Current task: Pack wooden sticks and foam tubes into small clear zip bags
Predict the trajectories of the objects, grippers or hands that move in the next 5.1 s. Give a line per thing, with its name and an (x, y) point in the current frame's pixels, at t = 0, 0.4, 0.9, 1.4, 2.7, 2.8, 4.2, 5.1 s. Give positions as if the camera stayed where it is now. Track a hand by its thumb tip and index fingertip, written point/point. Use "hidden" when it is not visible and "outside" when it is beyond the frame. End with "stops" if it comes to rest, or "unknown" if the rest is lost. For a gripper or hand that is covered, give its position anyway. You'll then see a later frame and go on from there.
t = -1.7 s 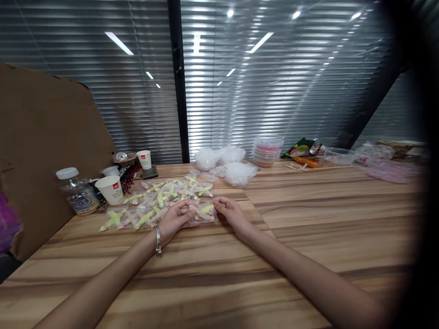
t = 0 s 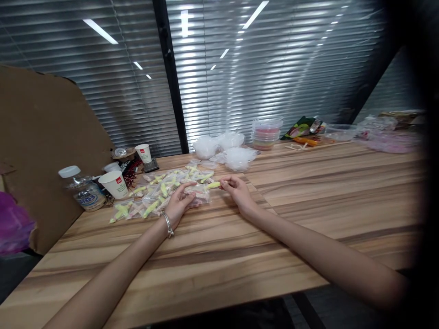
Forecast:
yellow foam tube: (214, 185) (210, 192) (208, 192) (210, 194) (207, 192) (208, 189) (207, 195) (209, 192)
left hand: (197, 193)/(195, 182) (198, 195)/(198, 187) (204, 201)/(201, 187) (199, 198)/(198, 189) (200, 197)/(194, 184) (198, 194)/(193, 185) (197, 193)/(195, 192) (200, 196)/(196, 181)
right hand: (221, 181)/(220, 182) (216, 186)/(216, 187) (216, 187)/(217, 188) (215, 186)/(218, 190) (215, 185)/(215, 188) (216, 184)/(215, 186) (214, 189)/(214, 192) (213, 189)/(212, 190)

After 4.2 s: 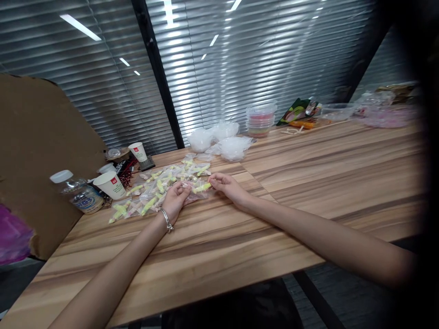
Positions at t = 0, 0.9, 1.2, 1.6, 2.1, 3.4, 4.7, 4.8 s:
small clear zip bag with wooden stick: (196, 190) (196, 186) (199, 190) (199, 190) (197, 189) (198, 190) (200, 201) (199, 199)
left hand: (193, 186)/(192, 186) (196, 189)/(191, 175) (205, 199)/(202, 180) (205, 199)/(202, 182) (202, 195)/(199, 179) (192, 193)/(195, 184) (199, 192)/(198, 181) (197, 189)/(195, 183)
right hand: (209, 181)/(210, 184) (208, 181)/(208, 182) (209, 180)/(210, 183) (209, 183)/(211, 185) (208, 186)/(210, 185) (208, 188)/(203, 186) (210, 178)/(206, 175) (211, 175)/(203, 178)

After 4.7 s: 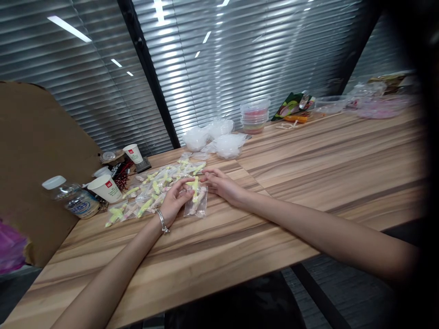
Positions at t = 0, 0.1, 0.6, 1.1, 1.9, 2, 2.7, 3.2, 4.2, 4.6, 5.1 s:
small clear zip bag with wooden stick: (196, 200) (195, 198) (206, 200) (207, 198) (210, 197) (209, 197) (211, 202) (211, 198) (213, 198) (210, 203) (212, 201)
yellow foam tube: (195, 188) (193, 183) (197, 188) (199, 193) (198, 191) (199, 193) (198, 195) (200, 194) (209, 195) (208, 197) (212, 201)
left hand: (195, 191)/(194, 180) (193, 189)/(190, 183) (198, 194)/(193, 195) (190, 189)/(192, 184) (190, 190)/(193, 182) (192, 190)/(196, 182) (191, 191)/(195, 189) (192, 192)/(193, 187) (196, 192)/(195, 195) (196, 193)/(197, 189) (198, 194)/(202, 195)
right hand: (205, 177)/(201, 174) (206, 174)/(199, 177) (204, 180)/(193, 188) (204, 176)/(194, 190) (203, 177)/(193, 191) (203, 178)/(194, 193) (201, 184)/(193, 198) (202, 179)/(194, 192) (201, 180)/(196, 192) (202, 183)/(195, 193) (203, 180)/(196, 187)

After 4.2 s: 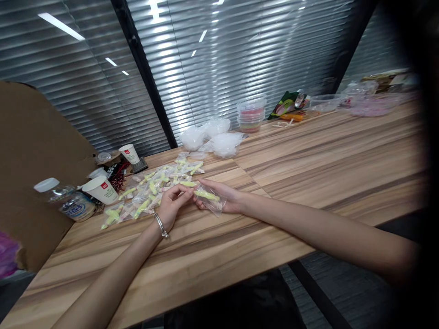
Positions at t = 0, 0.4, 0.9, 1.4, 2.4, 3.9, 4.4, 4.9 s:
small clear zip bag with wooden stick: (211, 197) (208, 203) (210, 201) (209, 199) (209, 203) (206, 202) stops
yellow foam tube: (206, 195) (206, 197) (210, 200) (208, 198) (208, 203) stops
left hand: (193, 192)/(192, 195) (193, 193)/(194, 189) (195, 194)/(200, 195) (204, 201)/(201, 193) (203, 205)/(206, 192) (196, 193)/(199, 197) (199, 199)/(198, 206) (197, 196)/(198, 201)
right hand: (199, 179)/(194, 192) (199, 182)/(192, 193) (201, 179)/(194, 187) (201, 179)/(192, 181) (201, 178)/(187, 189) (200, 180)/(190, 191) (198, 181)/(189, 193) (199, 179)/(189, 188)

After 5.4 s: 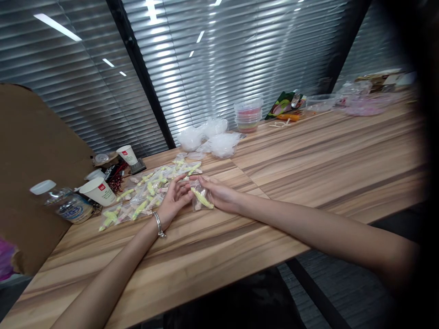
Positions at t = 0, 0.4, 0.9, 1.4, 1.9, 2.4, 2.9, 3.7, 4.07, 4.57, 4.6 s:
yellow foam tube: (202, 198) (203, 195) (203, 193) (201, 198) (194, 191) (191, 194) (199, 203) (200, 207) (201, 204) (198, 203) (198, 203)
left hand: (193, 194)/(189, 177) (198, 198)/(193, 182) (198, 196)/(194, 191) (194, 193)/(195, 197) (191, 190)/(190, 195) (193, 195)/(191, 185) (193, 193)/(196, 186) (195, 196)/(198, 192) (199, 205)/(199, 187) (195, 202)/(197, 186) (195, 202)/(197, 187)
right hand: (198, 180)/(190, 178) (198, 186)/(194, 172) (200, 182)/(194, 173) (197, 187)/(190, 178) (193, 195)/(191, 182) (191, 199)/(189, 191) (196, 183)/(192, 189) (196, 185)/(193, 192) (195, 184)/(191, 190) (197, 183)/(196, 185) (197, 184)/(197, 185)

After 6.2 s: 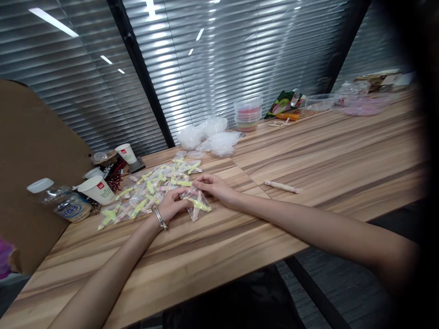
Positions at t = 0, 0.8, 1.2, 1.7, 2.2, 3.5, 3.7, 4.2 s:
small clear zip bag with wooden stick: (198, 204) (195, 192) (195, 192) (196, 191) (195, 192) (198, 196) stops
yellow foam tube: (200, 205) (196, 195) (195, 195) (195, 194) (195, 194) (199, 198) stops
left hand: (193, 202)/(198, 194) (188, 189)/(184, 184) (186, 188)/(183, 180) (187, 188)/(182, 183) (187, 188)/(182, 184) (192, 191)/(190, 190) (192, 193)/(191, 191) (194, 193)/(195, 196)

